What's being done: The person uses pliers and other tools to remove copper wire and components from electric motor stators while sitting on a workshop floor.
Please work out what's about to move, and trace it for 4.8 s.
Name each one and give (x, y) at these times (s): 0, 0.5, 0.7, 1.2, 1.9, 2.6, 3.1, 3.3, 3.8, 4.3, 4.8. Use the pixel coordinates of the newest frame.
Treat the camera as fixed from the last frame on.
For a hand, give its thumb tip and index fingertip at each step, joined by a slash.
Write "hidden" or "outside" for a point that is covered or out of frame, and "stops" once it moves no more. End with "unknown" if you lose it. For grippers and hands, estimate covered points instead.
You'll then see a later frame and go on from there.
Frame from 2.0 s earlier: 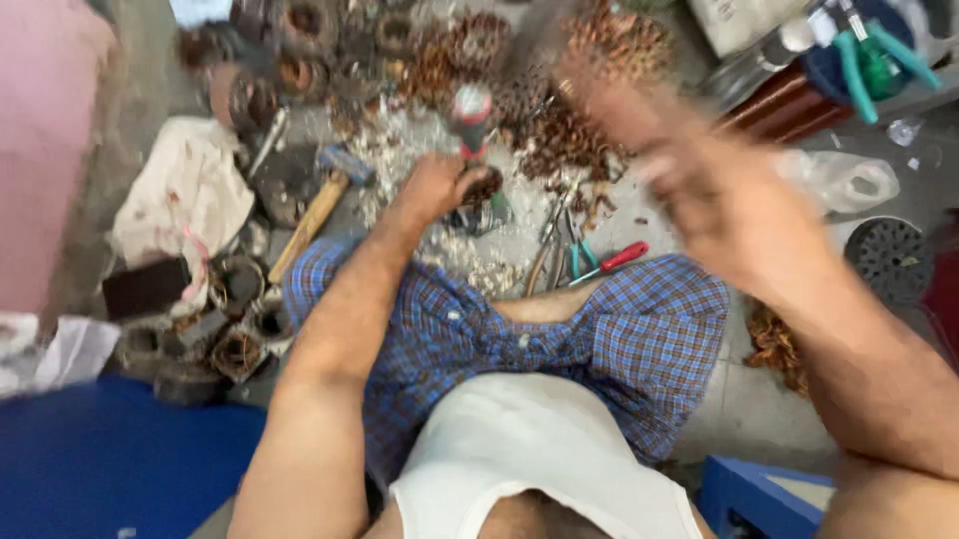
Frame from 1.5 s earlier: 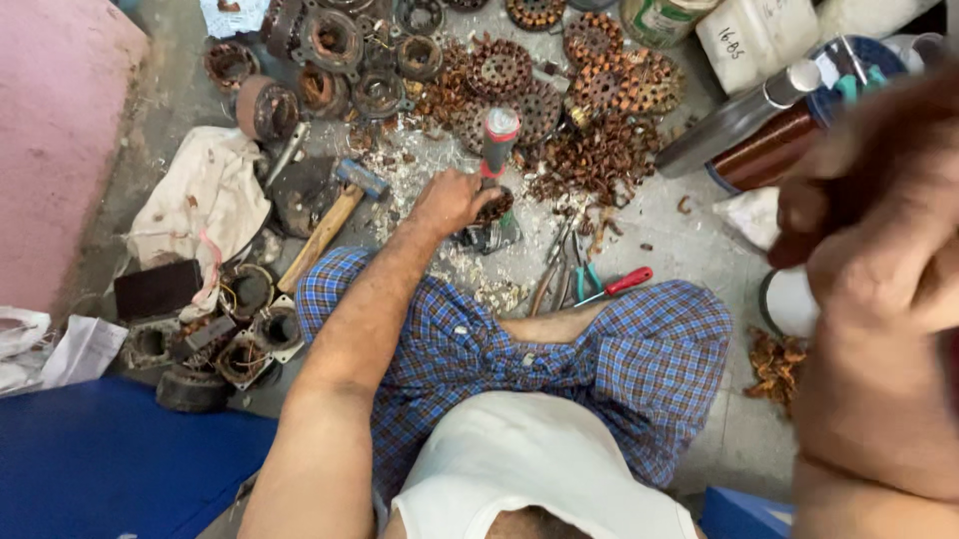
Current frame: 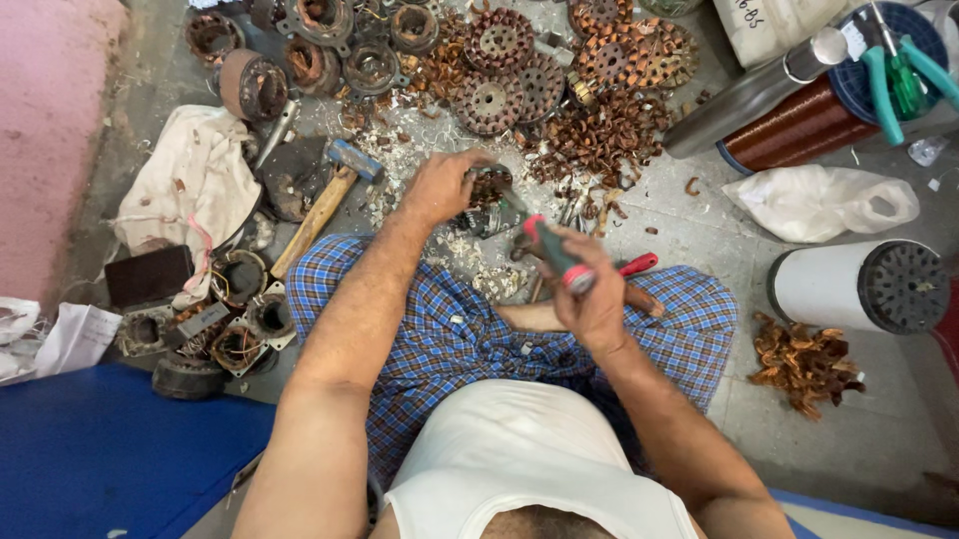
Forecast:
chisel with red and dark green handle: (545, 243) (529, 225) (529, 217) (565, 179) (546, 156) (519, 127) (497, 122) (500, 122) (509, 124) (505, 119) (508, 131)
small hammer with reddish-brown handle: (599, 277) (599, 277) (599, 277) (599, 277) (599, 277) (599, 277) (587, 265) (595, 228) (713, 104) outside outside
left hand: (473, 179)/(495, 159) (476, 189)/(479, 164) (480, 189)/(475, 164) (485, 198)/(491, 167) (483, 197)/(490, 167) (504, 178)/(502, 154) (504, 174)/(493, 167) (505, 175)/(495, 167) stops
right hand: (547, 264)/(557, 243) (524, 235)/(543, 211) (524, 227)/(544, 205) (562, 191)/(589, 161) (536, 168)/(565, 127) (507, 151)/(531, 105) (588, 266)/(580, 250) (577, 231)/(574, 215) (691, 162)/(706, 67) (784, 124)/(775, 73) (630, 189)/(631, 111)

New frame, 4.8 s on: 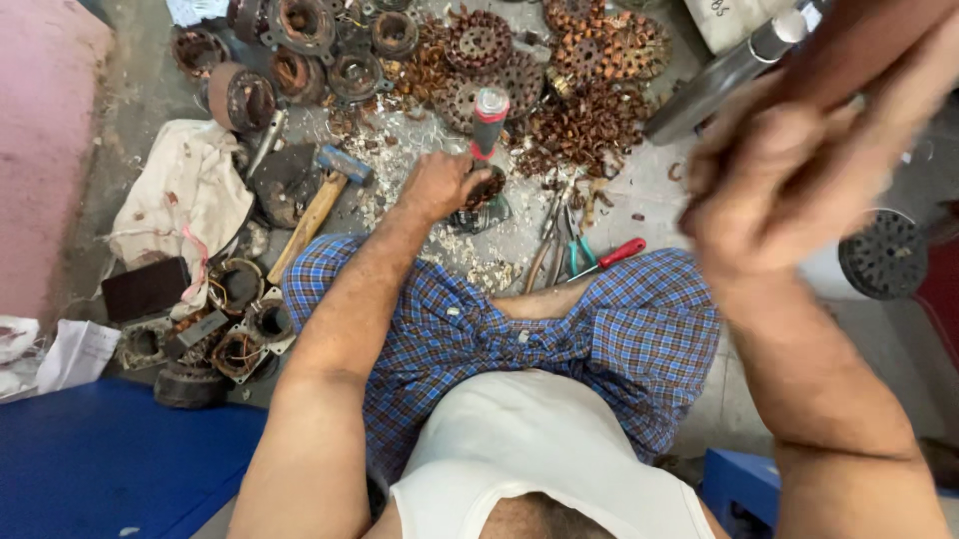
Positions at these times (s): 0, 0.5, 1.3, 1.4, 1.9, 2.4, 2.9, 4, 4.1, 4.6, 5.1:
chisel with red and dark green handle: (487, 129) (483, 133) (496, 260) (517, 251) (514, 218) (518, 212) (540, 169) (506, 136) (502, 127) (477, 109) (485, 126)
small hammer with reddish-brown handle: (847, 52) (573, 238) (569, 256) (569, 256) (569, 256) (569, 256) (569, 256) (569, 256) (569, 256) (570, 261) (621, 120)
left hand: (488, 179)/(471, 170) (477, 182)/(469, 167) (456, 178)/(480, 167) (459, 181)/(480, 170) (471, 197)/(476, 158) (461, 195)/(459, 171) (472, 189)/(472, 168) (491, 180)/(484, 169) stops
right hand: (601, 172)/(595, 97) (569, 258)/(564, 226) (490, 285)/(503, 254) (508, 267)/(523, 238) (504, 224)/(519, 201) (512, 222)/(529, 195) (529, 181)/(556, 149) (488, 156)/(516, 114) (488, 153)/(518, 107) (577, 267)/(560, 236) (630, 172)/(630, 125)

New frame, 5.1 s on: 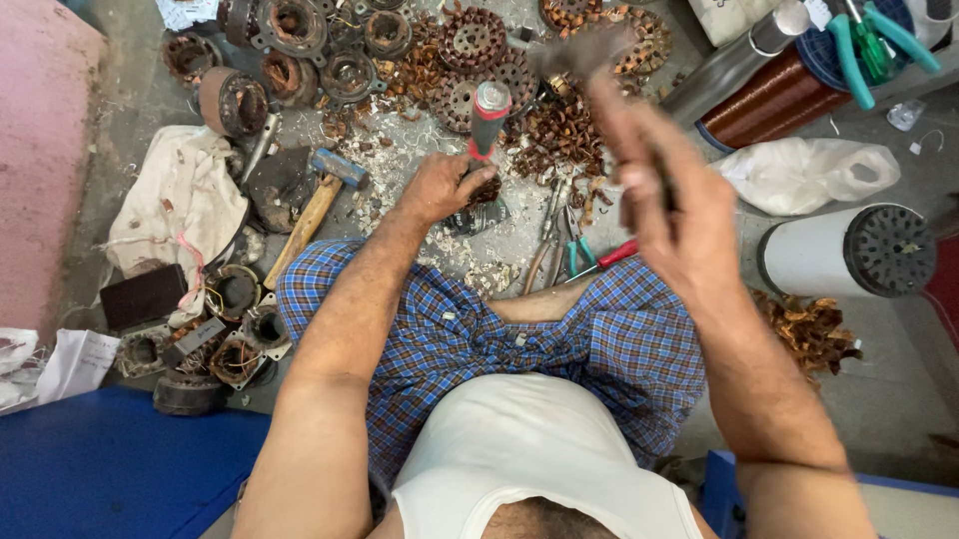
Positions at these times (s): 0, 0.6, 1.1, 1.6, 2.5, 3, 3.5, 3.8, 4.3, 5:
chisel with red and dark green handle: (485, 126) (496, 138) (490, 135) (518, 145) (517, 157) (529, 241) (529, 214) (540, 197) (535, 156) (518, 138)
small hammer with reddish-brown handle: (622, 127) (584, 144) (579, 135) (552, 235) (557, 265) stops
left hand: (494, 174)/(487, 169) (498, 176)/(481, 173) (494, 174)/(482, 162) (494, 177)/(487, 166) (464, 199)/(487, 167) (462, 189)/(488, 162) (462, 186)/(461, 160) (462, 187)/(468, 164) (463, 190)/(471, 169) (485, 186)/(481, 164)
right hand: (633, 175)/(633, 126) (609, 187)/(595, 103) (607, 192)/(602, 115) (580, 251)/(540, 212) (492, 164)/(517, 138) (506, 248)/(532, 222) (513, 219)/(531, 199) (525, 201)/(542, 182) (510, 165)/(537, 136) (490, 157)/(519, 123)

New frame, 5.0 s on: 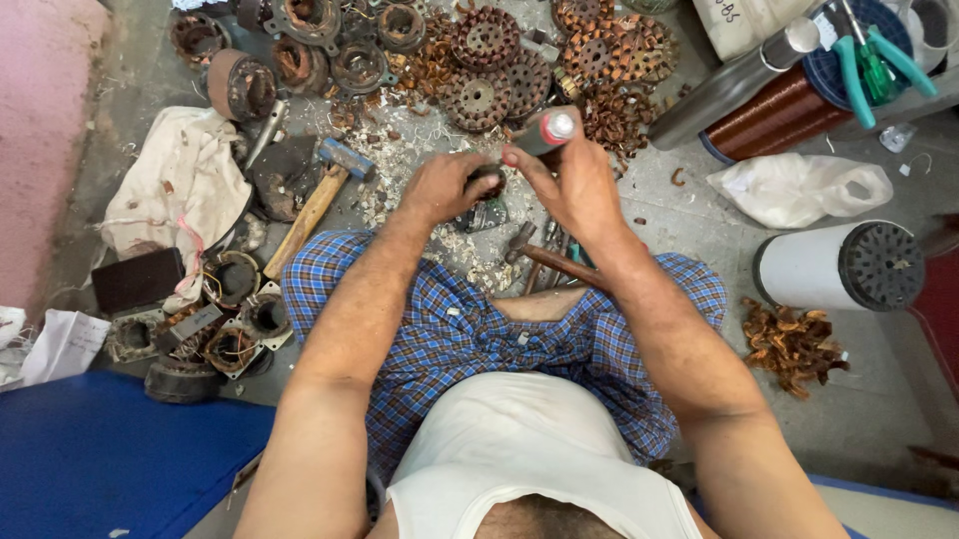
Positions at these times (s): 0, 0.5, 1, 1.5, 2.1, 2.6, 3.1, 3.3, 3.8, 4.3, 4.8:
chisel with red and dark green handle: (536, 138) (495, 111) (497, 114) (499, 114) (489, 121) (484, 122) (488, 252) (530, 246) (528, 221) (563, 224) (596, 179)
small hammer with reddish-brown handle: (569, 266) (572, 262) (703, 103) (854, 125) (622, 124) (574, 262) (606, 223) stops
left hand: (496, 185)/(492, 162) (495, 165)/(483, 159) (496, 168)/(485, 158) (495, 165)/(480, 155) (495, 162)/(475, 154) (468, 176)/(471, 168) (466, 170)/(486, 155) (470, 173)/(491, 155) (475, 190)/(484, 160) (476, 187)/(472, 159) (481, 183)/(470, 155)
right hand: (507, 155)/(537, 123) (540, 252)/(565, 232) (705, 150)/(708, 88) (710, 154)/(695, 136) (630, 184)/(638, 100) (535, 253)/(549, 213) (475, 276)/(483, 244) (503, 276)/(528, 237) (513, 230)/(529, 209) (550, 230)/(568, 209) (600, 208)/(602, 198)

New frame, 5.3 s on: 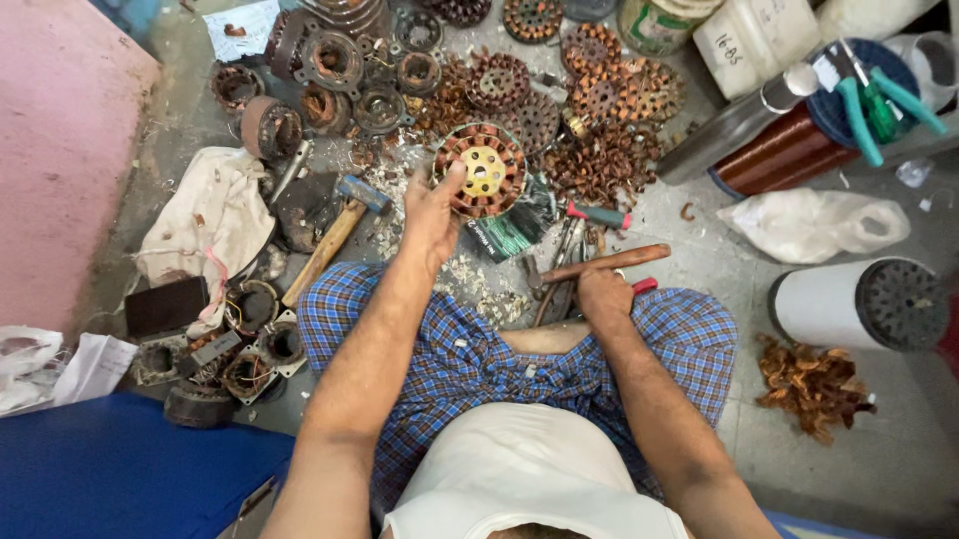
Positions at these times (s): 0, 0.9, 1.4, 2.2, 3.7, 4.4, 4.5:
round copper-wound stator: (481, 171) (471, 191) (476, 195) (494, 205) (504, 221) (517, 229) (520, 229)
teal-handled long-nose pliers: (588, 277) (579, 258) (516, 289) (515, 287) (540, 294) (520, 327) (516, 332)
left hand: (458, 171)/(443, 158) (425, 184)/(449, 165) (448, 192)/(433, 189) (458, 187)/(478, 176) (500, 223)/(488, 193) (509, 233)/(514, 200) (509, 230)/(515, 196)
right hand: (589, 284)/(595, 281) (596, 254)/(610, 271) (544, 304)/(533, 303) (535, 299)/(546, 294) (554, 308)/(561, 323) (571, 318)/(560, 360) (580, 320)/(567, 367)

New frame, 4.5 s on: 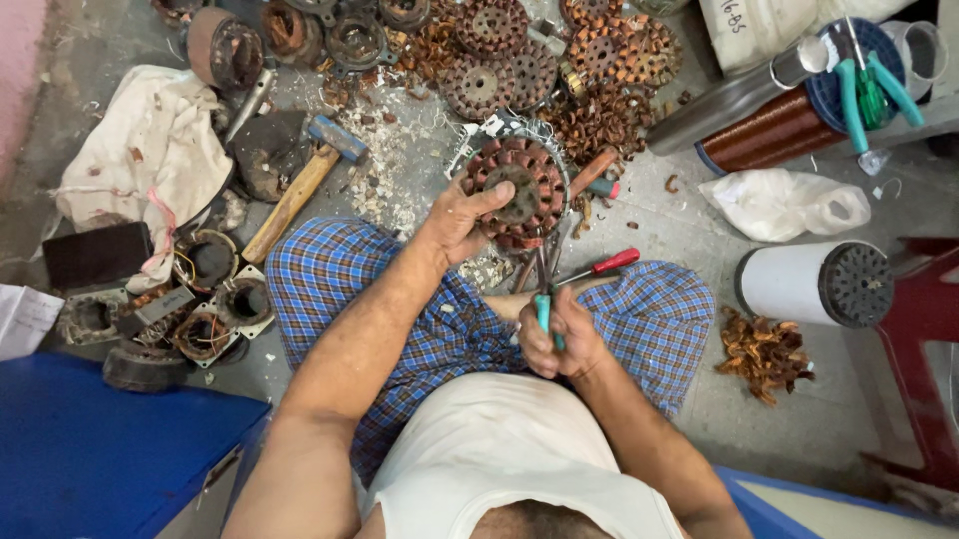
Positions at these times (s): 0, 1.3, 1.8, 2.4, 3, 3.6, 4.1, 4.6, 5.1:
round copper-wound stator: (514, 192) (488, 183) (486, 167) (491, 175) (497, 177) (497, 188) (496, 180) (501, 186) (478, 171)
teal-handled long-nose pliers: (545, 301) (605, 209) (602, 190) (556, 247) (540, 266) (532, 249) (532, 244) (530, 260) (675, 127)
left hand: (506, 192)/(507, 156) (494, 187)/(473, 160) (484, 174)/(468, 152) (496, 186)/(450, 155) (498, 187)/(483, 155) (500, 186)/(451, 161) (499, 182)/(450, 151) (508, 198)/(489, 164) (481, 180)/(435, 156)
right hand: (573, 287)/(557, 334) (607, 239)/(612, 219) (593, 216)/(594, 217) (546, 261)/(561, 277) (556, 267)/(536, 290) (530, 265)/(549, 263) (536, 267)/(551, 258) (526, 271)/(540, 278) (673, 154)/(682, 140)

